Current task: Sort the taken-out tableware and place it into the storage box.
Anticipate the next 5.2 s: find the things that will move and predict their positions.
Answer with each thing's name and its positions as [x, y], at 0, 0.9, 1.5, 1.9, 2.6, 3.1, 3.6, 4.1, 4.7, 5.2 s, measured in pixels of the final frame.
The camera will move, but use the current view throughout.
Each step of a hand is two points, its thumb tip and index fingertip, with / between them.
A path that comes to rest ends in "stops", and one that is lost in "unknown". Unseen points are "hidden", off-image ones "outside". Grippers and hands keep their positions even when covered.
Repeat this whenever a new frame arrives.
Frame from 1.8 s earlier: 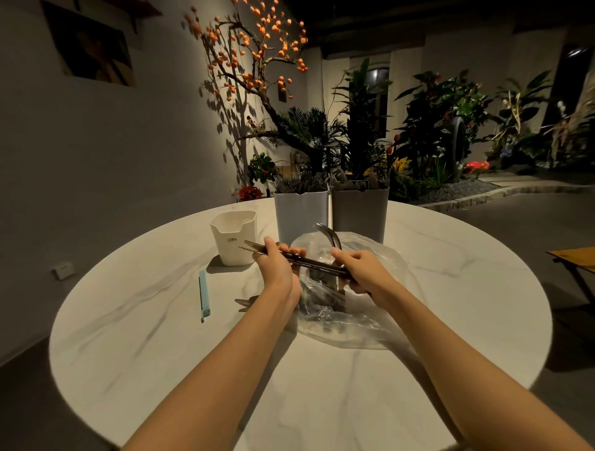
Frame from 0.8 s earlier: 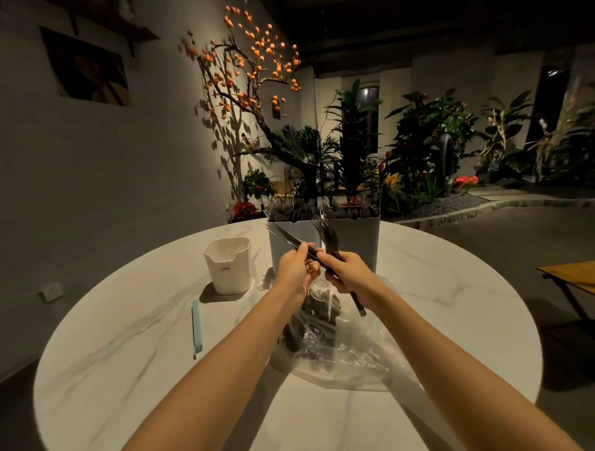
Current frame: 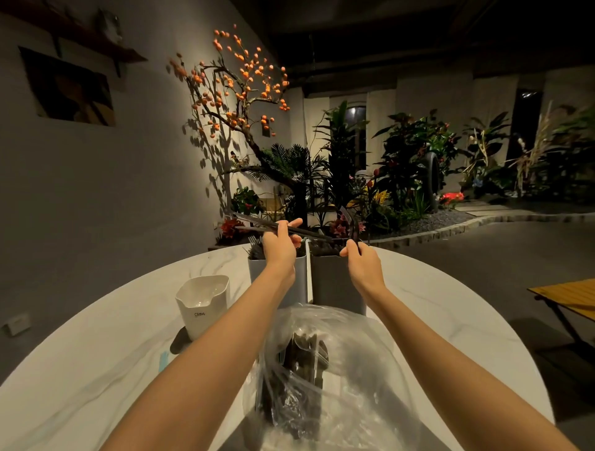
small bunch of dark knives: [284, 229] [320, 235] [318, 232] hidden hidden hidden hidden hidden hidden hidden
bunch of dark forks: [355, 237] [355, 236] [355, 237] [351, 237] [309, 263] [274, 239] [258, 230] [262, 238] hidden hidden
left hand: [281, 223]/[290, 228] [340, 240]/[316, 208] [317, 227]/[307, 204] [313, 238]/[315, 234] [293, 232]/[286, 227] [260, 221]/[263, 223] [250, 214]/[252, 217] [257, 246]/[245, 218] [281, 252]/[281, 231] [285, 255]/[285, 255]
right hand: [350, 241]/[340, 255] [348, 240]/[339, 251] [346, 241]/[338, 252] [344, 243]/[335, 253] [297, 260]/[293, 271] [297, 249]/[287, 262] [306, 247]/[296, 247] [303, 253]/[297, 246] [302, 252]/[297, 246] [298, 251]/[296, 259]

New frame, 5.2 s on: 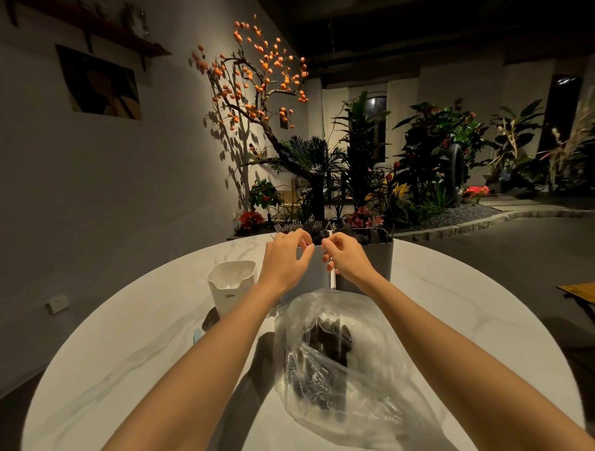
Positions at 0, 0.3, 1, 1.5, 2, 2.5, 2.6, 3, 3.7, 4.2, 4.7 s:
clear plastic bag: [349, 367] [349, 367] [349, 367] [350, 357] [347, 354] [356, 359] [359, 359] [357, 363] [354, 359] [351, 356] [349, 355]
thick bunch of dark knives: hidden hidden hidden hidden [324, 336] [339, 339] [342, 345] [347, 354] [368, 347] [358, 339] [350, 355]
left hand: [310, 243]/[310, 243] [308, 257]/[308, 272] [313, 324]/[312, 328] [303, 349]/[306, 308] [291, 351]/[298, 310] [326, 352]/[331, 347] [329, 355]/[328, 350] [348, 380]/[330, 345] [341, 376]/[328, 336] [328, 353]/[308, 301] [295, 304]/[301, 294]
right hand: [323, 239]/[321, 247] [321, 252]/[320, 264] [337, 324]/[338, 341] [318, 335]/[332, 333] [326, 350]/[332, 345] [339, 359]/[346, 352] [342, 359]/[349, 354] [337, 352]/[346, 356] [353, 336]/[357, 345] [348, 340]/[340, 350] [347, 362]/[338, 376]

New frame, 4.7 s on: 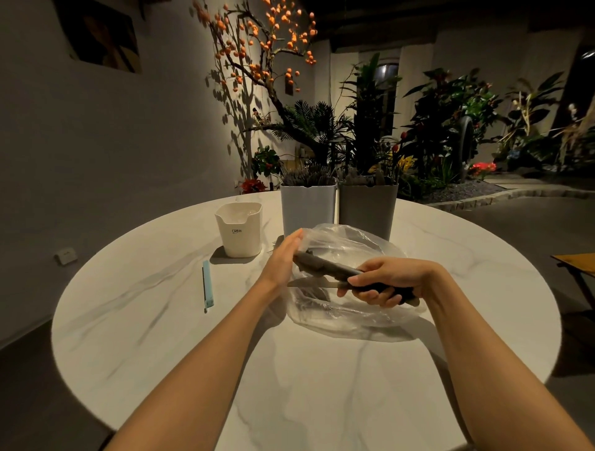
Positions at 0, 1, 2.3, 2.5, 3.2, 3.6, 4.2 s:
thick bunch of dark knives: [351, 277] [330, 259] [334, 243] [340, 225] [368, 176] [372, 170] [398, 157]
left hand: [300, 235]/[306, 229] [315, 244]/[325, 243] [326, 216]/[337, 233] [338, 200]/[341, 216] [361, 194]/[369, 218] [363, 193]/[362, 205] [356, 180]/[353, 170]
right hand: [348, 282]/[339, 295] [329, 253]/[323, 269] [323, 261]/[320, 253] [328, 235]/[342, 244] [352, 174]/[347, 195] [350, 172]/[349, 184] [392, 151]/[379, 160]

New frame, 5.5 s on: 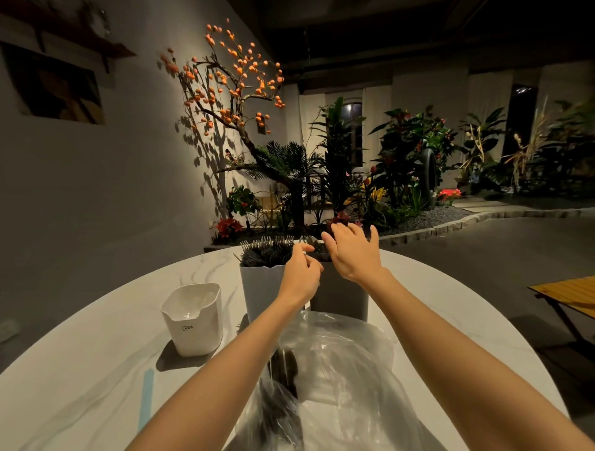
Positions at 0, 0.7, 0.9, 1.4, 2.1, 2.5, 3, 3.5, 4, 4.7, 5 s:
clear plastic bag: [330, 386] [330, 386] [330, 386] [330, 386] [330, 386] [322, 384] [327, 391] [332, 406] [325, 431] outside outside
left hand: [312, 260]/[313, 248] [306, 264]/[309, 259] [298, 263]/[303, 263] [289, 285]/[299, 297] [264, 339]/[270, 347] [266, 370]/[259, 341] [258, 377]/[260, 339] [277, 365]/[285, 358] [314, 422]/[292, 365] [255, 357]/[258, 331] [225, 334]/[259, 348]
right hand: [327, 233]/[331, 226] [309, 247]/[311, 227] [316, 260]/[314, 230] [309, 265]/[311, 267] [289, 333]/[291, 349] [291, 380]/[301, 381] [297, 385]/[310, 377] [304, 385]/[295, 360] [300, 374]/[303, 367] [308, 390]/[289, 387] [308, 396]/[299, 401]

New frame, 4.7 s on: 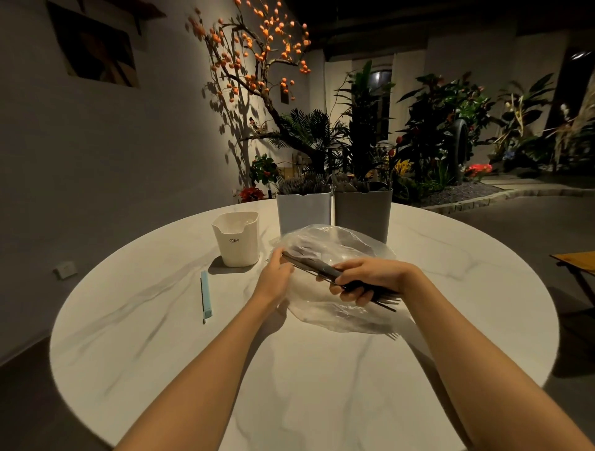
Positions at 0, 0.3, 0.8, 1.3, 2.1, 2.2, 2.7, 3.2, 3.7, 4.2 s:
few dark knives: [330, 272] [324, 270] [319, 268] [318, 265] [308, 267] [294, 265] [284, 288] [284, 281] [319, 298] [296, 288]
few dark forks: [351, 282] [346, 275] [344, 267] [347, 264] [346, 264] [350, 261] [348, 260] [375, 242] [345, 254] [333, 263]
left hand: [290, 261]/[292, 245] [269, 234]/[296, 247] [296, 241]/[299, 242] [271, 232]/[289, 234] [289, 247]/[304, 252] [272, 246]/[285, 250] [278, 238]/[288, 242] [266, 238]/[290, 247] [325, 266]/[335, 272] [305, 238]/[316, 246]
right hand: [334, 282]/[318, 281] [335, 283]/[327, 285] [336, 274]/[323, 267] [332, 269]/[321, 267] [331, 268]/[321, 271] [335, 266]/[326, 269] [330, 260]/[321, 263] [360, 241]/[357, 242] [331, 245]/[320, 248] [322, 252]/[315, 265]

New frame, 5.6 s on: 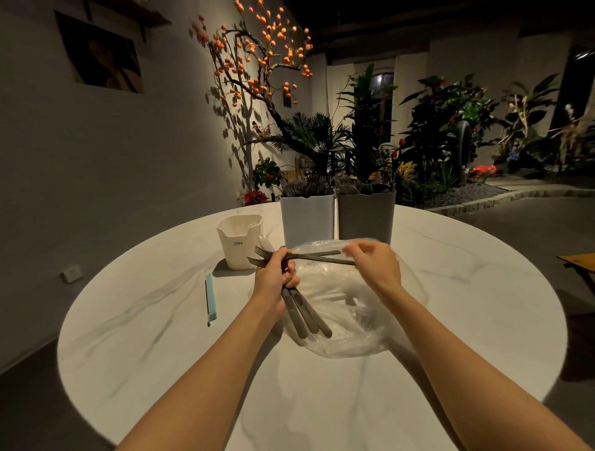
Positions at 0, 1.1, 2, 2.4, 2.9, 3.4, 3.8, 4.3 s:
few dark knives: [290, 293] [299, 213] [315, 172] [327, 165] [349, 173] hidden hidden hidden
few dark forks: [302, 258] [330, 229] [386, 173] [389, 166] [389, 165] [373, 166] [330, 168] [300, 172]
left hand: [289, 249]/[294, 261] [282, 194]/[292, 200] [316, 165]/[327, 172] [334, 161]/[336, 168] [366, 167]/[344, 147] [359, 161]/[357, 165] [340, 163]/[333, 178] [301, 164]/[309, 176]
right hand: [349, 242]/[343, 248] [330, 216]/[321, 248] [382, 180]/[374, 189] [383, 172]/[378, 179] [385, 173]/[378, 181] [371, 173]/[363, 179] [334, 185]/[327, 187] [307, 188]/[308, 198]

